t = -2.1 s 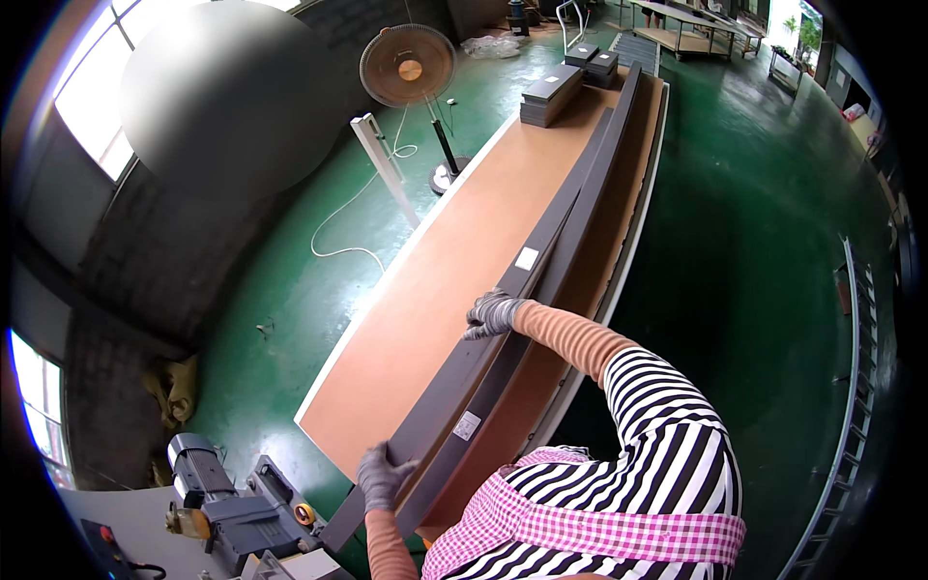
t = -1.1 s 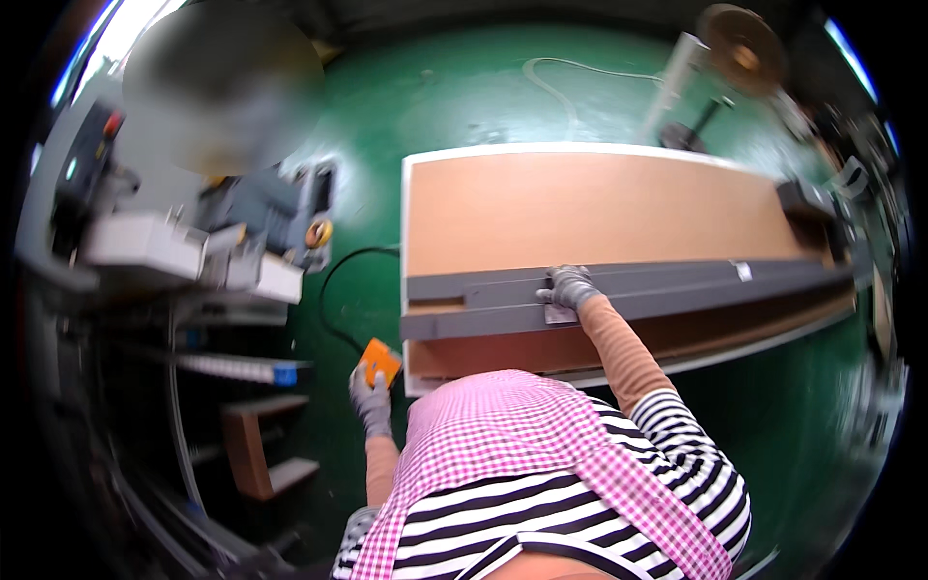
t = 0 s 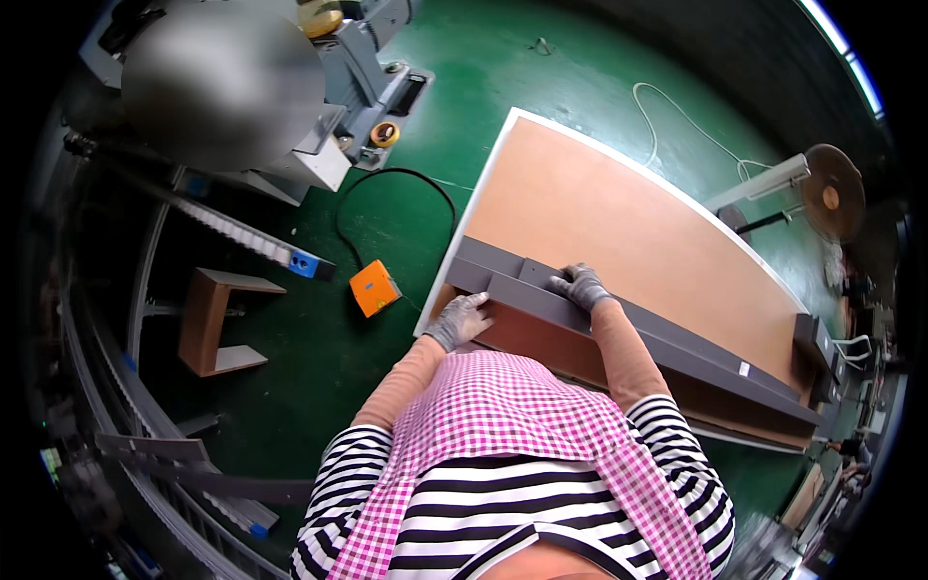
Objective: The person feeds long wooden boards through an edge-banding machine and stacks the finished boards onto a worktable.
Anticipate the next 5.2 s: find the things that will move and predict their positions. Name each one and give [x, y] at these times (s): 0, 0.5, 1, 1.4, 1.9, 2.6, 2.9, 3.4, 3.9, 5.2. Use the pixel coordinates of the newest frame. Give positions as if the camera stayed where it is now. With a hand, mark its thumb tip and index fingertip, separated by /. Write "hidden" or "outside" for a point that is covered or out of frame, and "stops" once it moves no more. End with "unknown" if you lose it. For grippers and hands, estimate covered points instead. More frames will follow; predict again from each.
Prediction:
long dark gray board: [667, 333] [682, 346] [682, 346] [682, 346] [682, 346] [682, 346] [682, 346] [682, 346] [682, 346] hidden
long dark gray board: hidden [291, 112] [291, 112] [313, 121] [359, 127] [471, 132] [515, 138] [595, 206] [685, 301] [686, 334]
left hand: [481, 296]/[488, 292] [424, 255]/[423, 249] [436, 257]/[429, 235] [359, 269]/[352, 253] [385, 212]/[372, 181] [377, 151]/[387, 97] [394, 148]/[403, 120] [500, 211]/[528, 165] [459, 221]/[485, 180] [498, 270]/[487, 232]
right hand: [551, 282]/[561, 272] [582, 274]/[589, 260] [483, 152]/[471, 164] [502, 132]/[493, 133] [606, 170]/[587, 169] [677, 227]/[673, 228] [699, 259]/[686, 243] [596, 209]/[581, 205] [663, 292]/[655, 286] [642, 317]/[652, 316]

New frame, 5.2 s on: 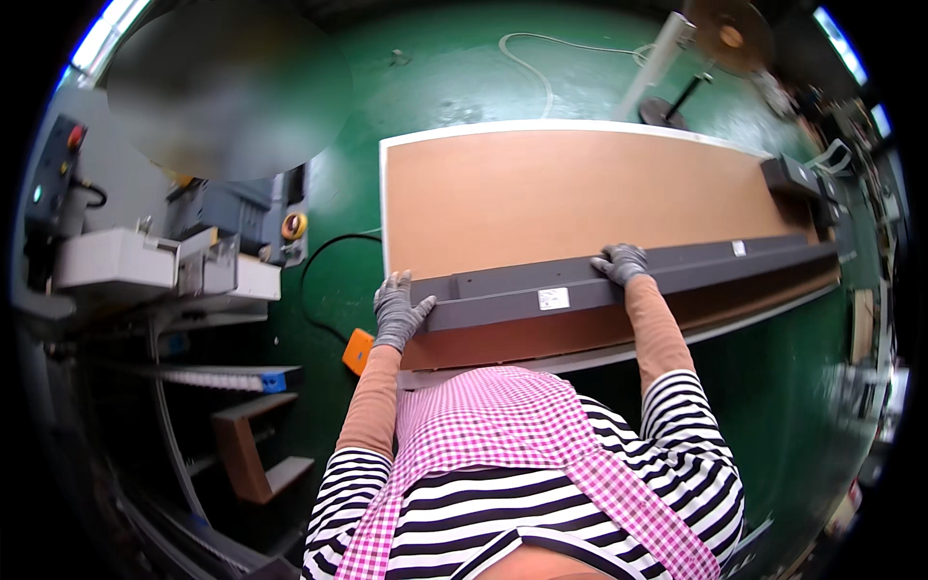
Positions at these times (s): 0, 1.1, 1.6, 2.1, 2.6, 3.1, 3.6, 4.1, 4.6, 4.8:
long dark gray board: hidden hidden hidden [186, 265] [186, 265] [249, 244] [277, 232] [349, 212] [368, 206] [377, 205]
left hand: [432, 300]/[405, 272] [274, 347]/[253, 341] [278, 345]/[259, 342] [274, 345]/[255, 341] [275, 346]/[258, 340] [271, 354]/[253, 347] [282, 262]/[251, 226] [261, 261]/[250, 219] [293, 247]/[283, 222] [323, 242]/[309, 217]
right hand: [592, 262]/[604, 254] [511, 284]/[517, 267] [512, 284]/[518, 268] [491, 268]/[498, 254] [328, 214]/[337, 226] [334, 210]/[335, 218] [434, 183]/[434, 196] [529, 165]/[526, 182] [577, 182]/[564, 188] [486, 192]/[472, 213]

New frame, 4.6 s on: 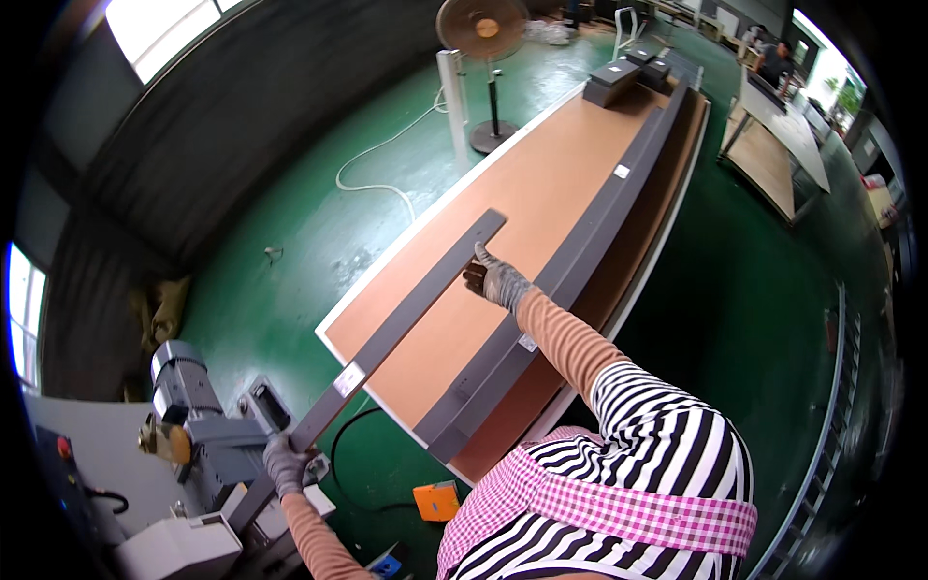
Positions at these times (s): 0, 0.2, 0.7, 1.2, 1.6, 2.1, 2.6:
long dark gray board: [348, 381] [352, 378] [384, 346] [455, 282] [536, 245] [578, 240] [580, 237]
left hand: [314, 454]/[292, 440] [335, 434]/[309, 423] [349, 423]/[314, 391] [301, 472]/[280, 462] [434, 403]/[400, 375] [414, 463]/[382, 436] [461, 402]/[430, 381]
right hand: [474, 243]/[469, 256] [420, 306]/[424, 329] [401, 310]/[400, 320] [508, 214]/[498, 223] [523, 241]/[510, 244] [561, 241]/[557, 246] [509, 290]/[508, 274]

